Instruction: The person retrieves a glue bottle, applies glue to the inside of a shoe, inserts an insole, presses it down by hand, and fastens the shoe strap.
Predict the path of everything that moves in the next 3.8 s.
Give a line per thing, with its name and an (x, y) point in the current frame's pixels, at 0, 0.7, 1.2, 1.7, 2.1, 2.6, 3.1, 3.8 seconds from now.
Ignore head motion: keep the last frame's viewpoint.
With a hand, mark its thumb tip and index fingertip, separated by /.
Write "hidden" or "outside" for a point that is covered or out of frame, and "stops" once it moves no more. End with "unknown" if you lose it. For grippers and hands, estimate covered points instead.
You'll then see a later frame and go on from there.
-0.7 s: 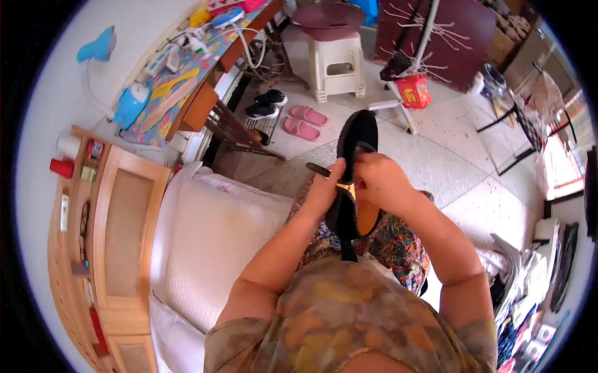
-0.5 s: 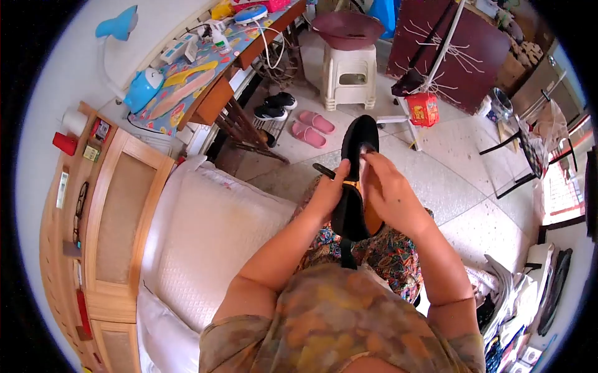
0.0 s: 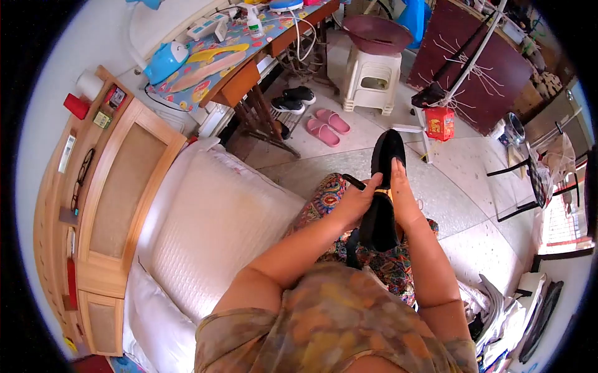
black strap shoe: (384, 190) (379, 199) (380, 190) (383, 192) (382, 185) (375, 179) (366, 168) (357, 162)
left hand: (378, 179)/(381, 178) (370, 184)/(376, 191) (373, 177)/(382, 191) (372, 180)/(380, 192) (373, 177)/(379, 180) (363, 166)/(371, 171) (345, 157)/(360, 164) (334, 151)/(352, 148)
right hand: (383, 193)/(390, 158) (379, 172)/(376, 170) (384, 165)/(376, 161) (389, 159)/(381, 159) (380, 177)/(380, 150) (380, 181)/(372, 154) (377, 199)/(369, 168) (383, 198)/(375, 185)

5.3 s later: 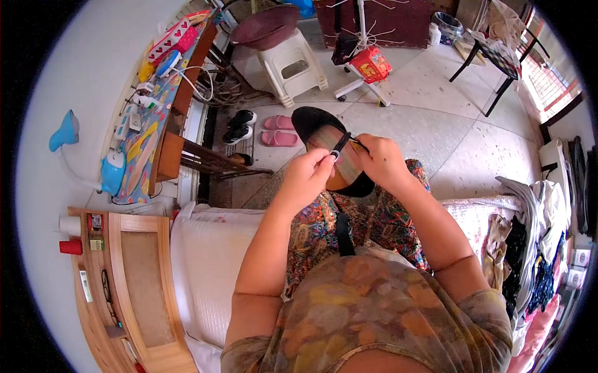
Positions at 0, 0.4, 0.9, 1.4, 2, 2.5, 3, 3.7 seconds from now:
black strap shoe: (334, 151) (338, 149) (333, 150) (330, 150) (330, 159) (329, 165) (328, 166) (316, 162)
left hand: (332, 159)/(337, 160) (330, 162)/(338, 169) (332, 156)/(343, 164) (336, 156)/(344, 163) (337, 153)/(340, 148) (329, 150)/(327, 146) (329, 144)/(322, 147) (309, 145)/(313, 138)
right hand: (356, 150)/(361, 150) (363, 147)/(366, 146) (359, 150)/(364, 149) (356, 155)/(362, 152) (353, 162)/(354, 158) (349, 160)/(345, 150) (344, 160)/(341, 153) (335, 152)/(332, 144)

